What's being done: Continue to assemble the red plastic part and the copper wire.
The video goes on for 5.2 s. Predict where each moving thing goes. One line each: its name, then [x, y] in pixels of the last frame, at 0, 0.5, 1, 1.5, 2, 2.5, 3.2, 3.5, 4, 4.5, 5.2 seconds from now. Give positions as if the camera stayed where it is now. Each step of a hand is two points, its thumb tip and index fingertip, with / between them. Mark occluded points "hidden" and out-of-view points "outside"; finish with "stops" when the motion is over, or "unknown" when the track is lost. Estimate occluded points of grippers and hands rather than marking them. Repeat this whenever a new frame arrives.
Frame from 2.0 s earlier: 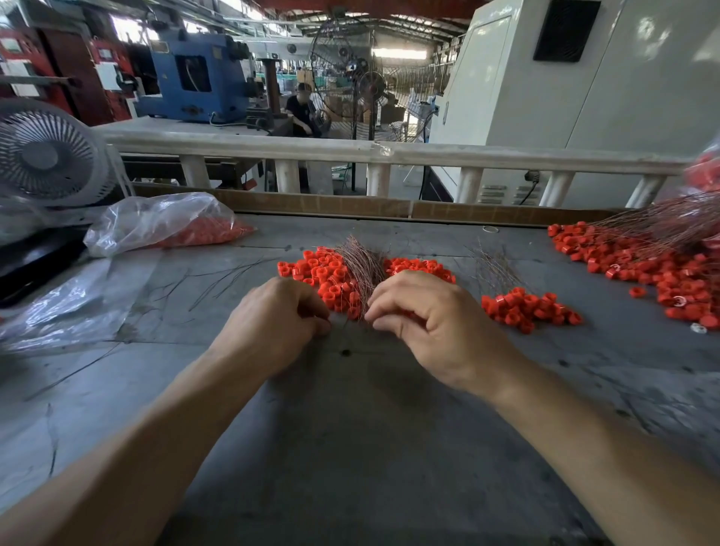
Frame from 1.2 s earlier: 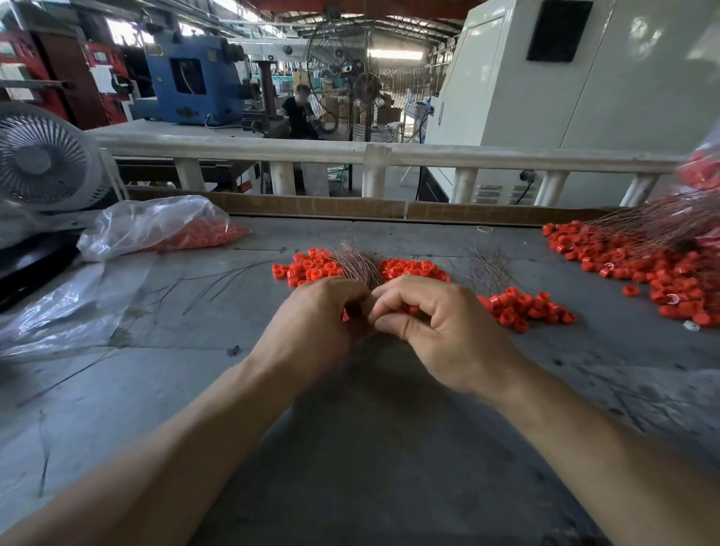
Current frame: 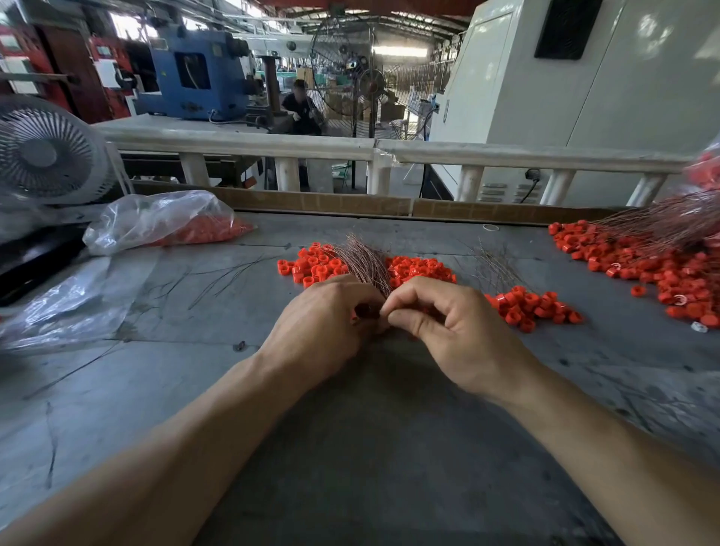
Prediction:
bundle of copper wires: [367, 267] [367, 267] [367, 267] [367, 267] [367, 267] [367, 267] [367, 267] [367, 267] [367, 267] [367, 267] [381, 270]
left hand: [382, 326]/[390, 318] [380, 327]/[379, 341] [377, 327]/[371, 344] [369, 333]/[379, 324] [373, 338]/[385, 328] [366, 308]/[362, 299] [371, 315]/[379, 268] [368, 312]/[368, 271] [368, 316]/[373, 278] [351, 298]/[360, 293] [364, 306]/[386, 281]
right hand: [389, 316]/[382, 317] [376, 325]/[370, 333] [370, 322]/[365, 328] [368, 337]/[362, 346] [361, 346]/[359, 358] [404, 292]/[413, 314] [386, 307]/[398, 330] [393, 314]/[404, 333] [391, 305]/[400, 320] [392, 299]/[406, 325] [394, 297]/[403, 318]

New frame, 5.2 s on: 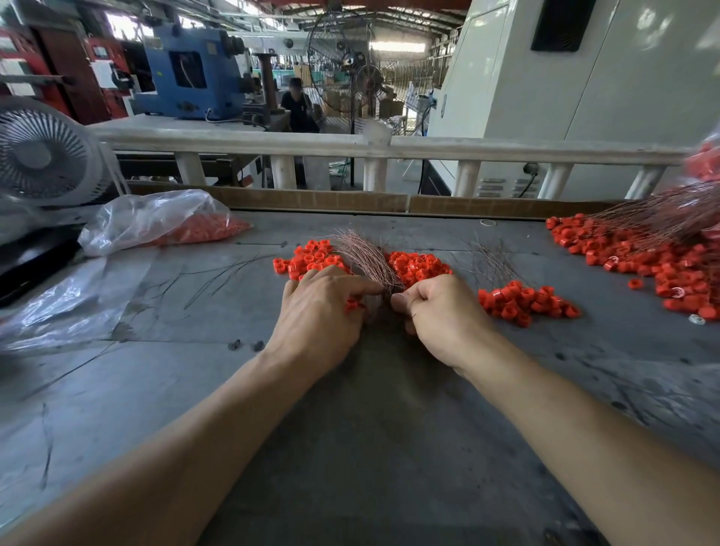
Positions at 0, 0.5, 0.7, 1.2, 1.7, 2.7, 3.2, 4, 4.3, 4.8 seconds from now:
bundle of copper wires: [371, 266] [373, 263] [372, 265] [367, 266] [364, 262] [361, 259] stops
left hand: [360, 303]/[382, 277] [364, 298]/[385, 276] [362, 296]/[377, 282] [368, 283]/[363, 281] [358, 279]/[356, 268] [353, 283]/[351, 270] [332, 273]/[333, 261] [333, 287]/[335, 276] [322, 276]/[312, 268] [332, 255]/[332, 235]
right hand: [390, 294]/[399, 315] [393, 294]/[394, 313] [389, 296]/[390, 310] [382, 296]/[396, 290] [377, 301]/[371, 285] [367, 316]/[356, 283] [372, 313]/[366, 286] [356, 319]/[346, 283] [358, 321]/[353, 293] [347, 314]/[350, 282]

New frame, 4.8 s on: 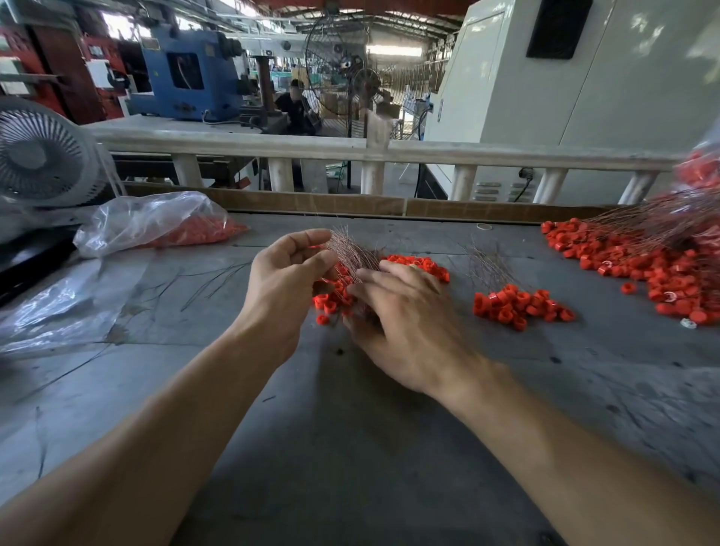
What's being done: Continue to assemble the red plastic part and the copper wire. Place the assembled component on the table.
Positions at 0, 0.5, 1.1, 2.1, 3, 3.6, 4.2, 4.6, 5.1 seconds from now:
bundle of copper wires: [358, 261] [363, 264] [364, 268] [370, 276] stops
thin copper wire: hidden [341, 240] [336, 229] [369, 263] [365, 263] [383, 271] [394, 263] [392, 273] [401, 273]
left hand: [330, 258]/[331, 237] [336, 239]/[335, 209] [326, 226]/[325, 195] [361, 273]/[353, 236] [334, 249]/[302, 194] [396, 293]/[357, 234] [297, 245]/[236, 221] [319, 301]/[309, 309] [350, 305]/[337, 307]
right hand: [345, 317]/[348, 285] [348, 318]/[353, 288] [359, 299]/[359, 274] [390, 268]/[388, 272] [418, 282]/[414, 288] [404, 252]/[396, 261] [433, 270]/[410, 267] [418, 279]/[399, 276] [417, 274]/[412, 280]

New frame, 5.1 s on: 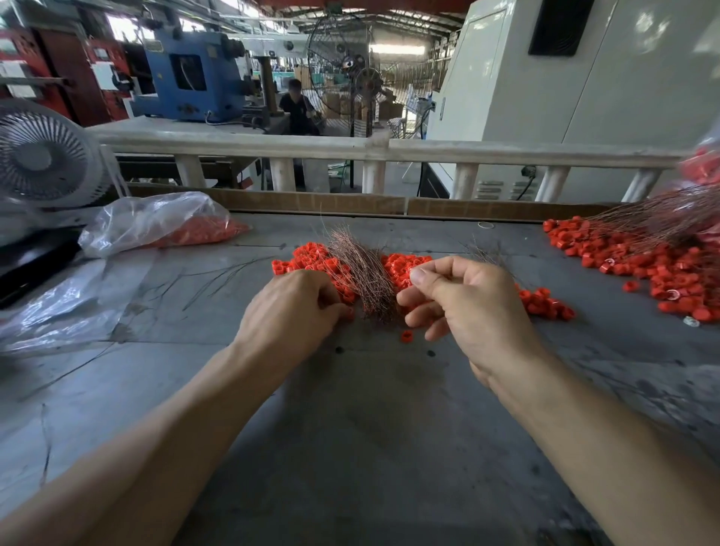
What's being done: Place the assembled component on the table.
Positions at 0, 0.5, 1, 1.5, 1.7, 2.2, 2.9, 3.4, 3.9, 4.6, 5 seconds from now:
thin copper wire: [399, 272] [392, 277] [391, 278] [387, 275] [384, 280] [385, 282] [390, 278] [384, 287] [374, 295] [373, 292] [383, 310]
small red plastic cap: hidden hidden [360, 344] [360, 344] [360, 344] [360, 344] [360, 344] [360, 344] [360, 344] [380, 293] [396, 254]
left hand: [350, 304]/[336, 306] [342, 314]/[340, 318] [356, 296]/[352, 286] [362, 294]/[370, 267] [365, 294]/[371, 269] [380, 289]/[373, 270] [370, 285]/[373, 267] [369, 281]/[377, 269] [358, 272]/[366, 266] [359, 273]/[369, 263] [366, 280]/[375, 266]
right hand: [416, 273]/[411, 279] [405, 278]/[400, 286] [403, 279]/[399, 290] [397, 274]/[392, 288] [394, 278]/[389, 293] [389, 275]/[387, 293] [395, 274]/[392, 286] [396, 280]/[380, 285] [378, 304]/[372, 308] [356, 335]/[358, 343] [404, 258]/[404, 255]

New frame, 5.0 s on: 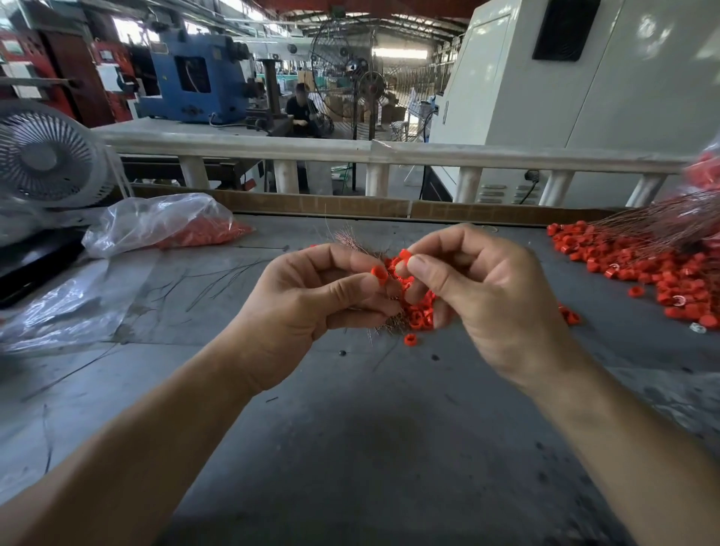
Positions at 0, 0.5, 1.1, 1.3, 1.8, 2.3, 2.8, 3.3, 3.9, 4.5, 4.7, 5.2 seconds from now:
thin copper wire: [390, 314] [391, 318] [390, 320] [388, 317] [382, 309] [380, 303] [381, 278] [369, 286] [352, 252] [336, 259] [331, 259] [335, 268]
small red plastic cap: [379, 275] [379, 283] [378, 285] [378, 279] [389, 279] [388, 282] [396, 270] [381, 284] [377, 296] [381, 302] [392, 301] [398, 307]
small red plastic cap: [404, 258] [385, 281] [381, 282] [380, 276] [391, 277] [390, 280] [397, 267] [382, 282] [379, 294] [381, 300] [392, 299] [399, 305]
left hand: [373, 283]/[382, 270] [380, 294]/[380, 282] [380, 295]/[380, 285] [375, 285]/[377, 282] [377, 280]/[391, 284] [374, 279]/[389, 289] [375, 275]/[389, 297] [366, 269]/[388, 276] [345, 254]/[351, 252] [308, 239]/[310, 244] [279, 233]/[293, 244] [261, 241]/[262, 242]
right hand: [412, 262]/[411, 258] [390, 285]/[387, 281] [389, 291]/[384, 283] [378, 299]/[381, 277] [391, 286]/[392, 277] [387, 283]/[396, 279] [396, 271]/[402, 275] [376, 291]/[385, 273] [375, 299]/[372, 284] [375, 308]/[366, 290] [388, 304]/[378, 293] [393, 313]/[386, 307]

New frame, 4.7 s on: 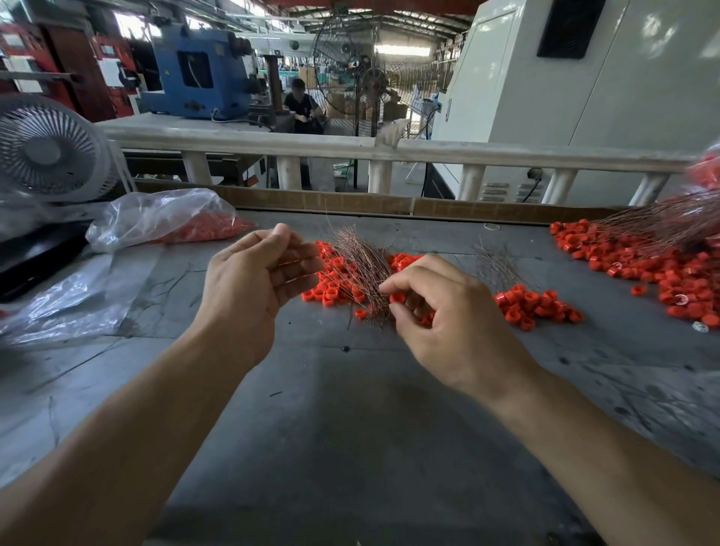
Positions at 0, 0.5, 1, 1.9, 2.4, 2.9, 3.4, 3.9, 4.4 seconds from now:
thin copper wire: [338, 257] [340, 266] [481, 247] hidden hidden hidden hidden hidden hidden
small red plastic cap: [397, 298] [404, 304] [496, 262] hidden hidden hidden hidden hidden hidden
small red plastic cap: [398, 296] [405, 302] [497, 260] hidden hidden hidden hidden hidden hidden
thin copper wire: hidden hidden hidden hidden hidden hidden hidden [367, 277] [391, 271]
left hand: [286, 230]/[300, 241] [267, 238]/[269, 239] [272, 238]/[284, 243] [346, 310]/[346, 312] [360, 310]/[361, 303] [303, 279]/[304, 263] [294, 269]/[296, 272] [364, 283]/[364, 284] [383, 265]/[381, 305]
right hand: [394, 302]/[383, 290] [398, 310]/[391, 304] [491, 263]/[489, 253] [404, 313]/[401, 301] [389, 303]/[385, 301] [390, 321]/[357, 315] [382, 320]/[356, 307] [383, 279]/[372, 264] [408, 270]/[395, 274]

